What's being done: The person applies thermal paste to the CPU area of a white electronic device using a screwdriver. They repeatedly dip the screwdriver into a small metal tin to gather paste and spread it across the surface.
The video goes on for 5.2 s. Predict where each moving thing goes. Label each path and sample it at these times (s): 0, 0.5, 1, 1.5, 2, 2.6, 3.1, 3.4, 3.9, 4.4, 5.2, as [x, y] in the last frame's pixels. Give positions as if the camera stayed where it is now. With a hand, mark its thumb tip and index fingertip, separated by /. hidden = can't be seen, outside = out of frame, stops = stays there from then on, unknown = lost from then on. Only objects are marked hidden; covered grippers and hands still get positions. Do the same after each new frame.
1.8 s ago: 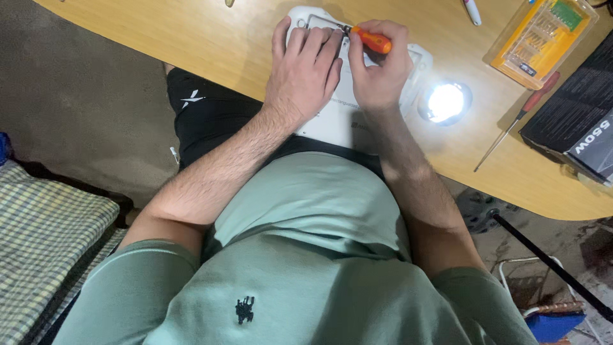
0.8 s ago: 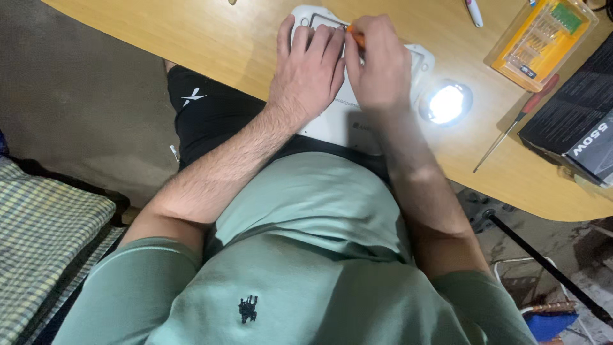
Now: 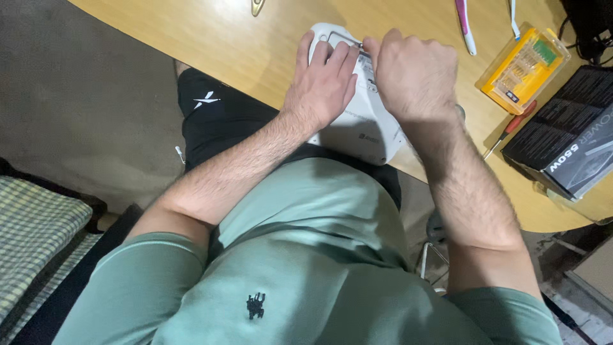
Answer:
orange-handled screwdriver: [364, 46] [370, 49] [364, 46] [366, 50] [372, 51] [366, 49] [371, 48] [392, 101] [460, 171] [464, 148] [463, 147]
left hand: [354, 73]/[352, 46] [356, 73]/[355, 46] [355, 72]/[354, 49] [354, 75]/[354, 48] [354, 73]/[356, 49] [355, 74]/[354, 48] [356, 74]/[356, 48] [354, 77]/[355, 44] [355, 85]/[361, 58] [368, 105]/[376, 81] [363, 106]/[377, 80]
right hand: [369, 42]/[397, 58] [380, 60]/[390, 48] [367, 43]/[394, 55] [365, 50]/[388, 45] [367, 49]/[393, 52] [368, 49]/[383, 50] [368, 47]/[376, 45] [384, 101]/[393, 97] [471, 169]/[462, 164] [456, 140]/[468, 142] [456, 138]/[466, 143]

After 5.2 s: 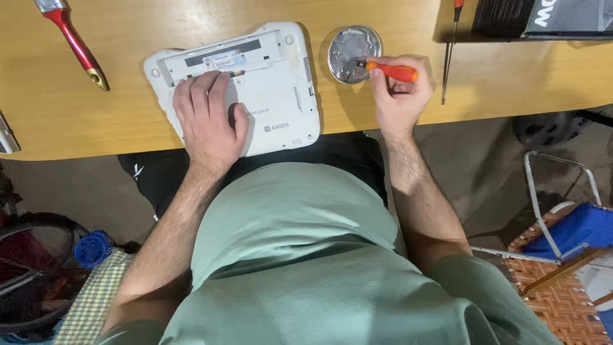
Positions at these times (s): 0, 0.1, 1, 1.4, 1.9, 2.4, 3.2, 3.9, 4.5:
orange-handled screwdriver: [388, 70] [393, 69] [405, 58] [413, 52] [417, 49] [415, 50] [417, 52] [415, 50] [294, 53]
left hand: [235, 105]/[225, 75] [235, 106]/[225, 75] [237, 104]/[225, 74] [236, 105]/[225, 75] [233, 106]/[224, 76] [349, 72]/[354, 41] [364, 58]/[355, 51] [347, 62]/[336, 62] [228, 81]/[207, 72]
right hand: [375, 65]/[385, 64] [378, 65]/[391, 61] [392, 56]/[402, 54] [400, 47]/[412, 46] [408, 48]/[416, 46] [405, 50]/[414, 49] [402, 49]/[418, 44] [405, 48]/[415, 50] [283, 57]/[290, 45]

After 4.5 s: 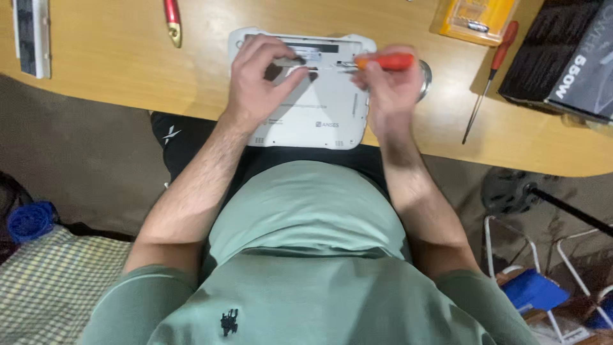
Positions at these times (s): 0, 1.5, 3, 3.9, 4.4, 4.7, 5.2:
orange-handled screwdriver: [379, 61] [337, 50] [334, 45] [333, 47] [311, 41] stops
left hand: [307, 69]/[293, 55] [297, 60]/[291, 50] [309, 70]/[302, 41] [309, 68]/[302, 42] [312, 67]/[302, 44] [303, 60]/[297, 50] [311, 69]/[302, 44]
right hand: [367, 62]/[380, 53] [323, 50]/[335, 45] [321, 44]/[335, 39] [320, 46]/[335, 41] [313, 43]/[315, 39] [319, 49]/[324, 47] [326, 46]/[333, 56]

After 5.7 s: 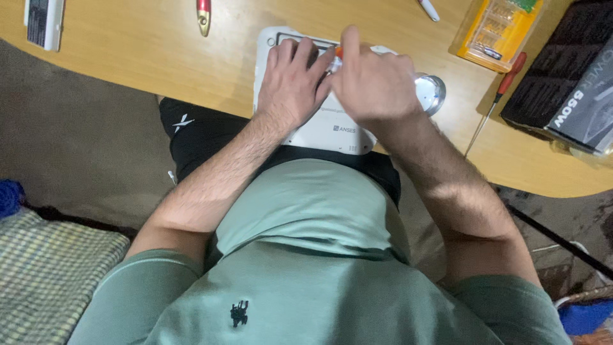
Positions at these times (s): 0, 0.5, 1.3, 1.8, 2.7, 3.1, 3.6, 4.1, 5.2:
orange-handled screwdriver: [339, 52] [348, 48] [348, 48] [344, 50] [345, 46] [349, 49] [347, 48] [367, 62] [460, 117]
left hand: [332, 75]/[333, 47] [333, 72]/[328, 48] [335, 73]/[330, 46] [335, 74]/[331, 48] [334, 74]/[329, 48] [333, 74]/[327, 49] [334, 75]/[327, 49] [333, 81]/[322, 51] [324, 84]/[344, 73]
right hand: [343, 67]/[353, 49] [349, 49]/[368, 47] [344, 50]/[370, 52] [346, 48]/[370, 60] [346, 48]/[363, 42] [347, 48]/[362, 46] [345, 50]/[353, 44] [365, 60]/[370, 56] [449, 110]/[465, 113]

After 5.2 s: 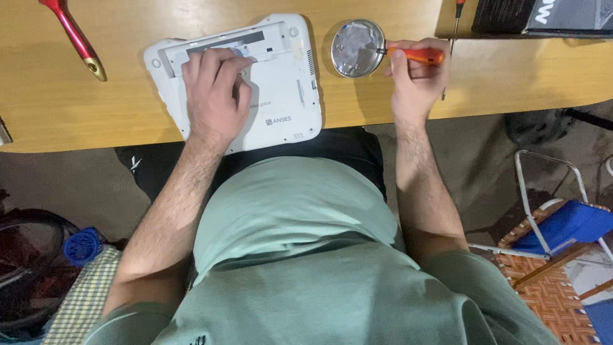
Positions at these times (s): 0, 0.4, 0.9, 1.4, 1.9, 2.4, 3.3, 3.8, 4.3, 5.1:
orange-handled screwdriver: [413, 55] [406, 55] [406, 57] [412, 52] [241, 54] [182, 51] [179, 51] [179, 48] [181, 49] [191, 56]
left hand: [235, 82]/[249, 62] [236, 79]/[248, 65] [231, 81]/[246, 71] [211, 91]/[227, 96] [179, 84]/[146, 73] [176, 87]/[167, 80] [179, 85]/[168, 69] [181, 86]/[170, 71] [178, 85]/[168, 70] [167, 70]/[168, 67]
right hand: [398, 50]/[416, 49] [393, 46]/[410, 51] [389, 49]/[403, 51] [401, 48]/[416, 50] [225, 63]/[234, 47] [175, 59]/[172, 47] [172, 61]/[169, 50] [173, 59]/[170, 47] [173, 58]/[173, 45] [181, 66]/[182, 51]

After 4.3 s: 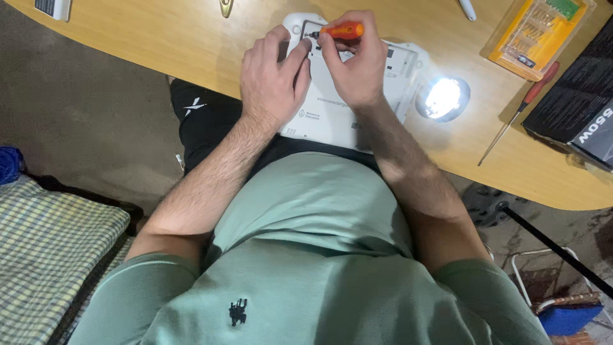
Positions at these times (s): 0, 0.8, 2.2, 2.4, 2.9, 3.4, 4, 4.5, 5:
orange-handled screwdriver: [339, 32] [350, 43] [352, 42] [353, 42] [352, 40] [339, 38] [336, 38] [326, 30] [304, 27]
left hand: [305, 58]/[306, 41] [308, 41]/[309, 38] [310, 43]/[311, 41] [310, 43]/[311, 41] [310, 45]/[307, 33] [305, 60]/[304, 44] stops
right hand: [323, 34]/[337, 26] [330, 45]/[351, 36] [334, 46]/[353, 35] [333, 45]/[355, 34] [334, 43]/[354, 33] [323, 40]/[337, 30] [321, 40]/[333, 32] [319, 39]/[323, 18] [312, 34]/[310, 29]

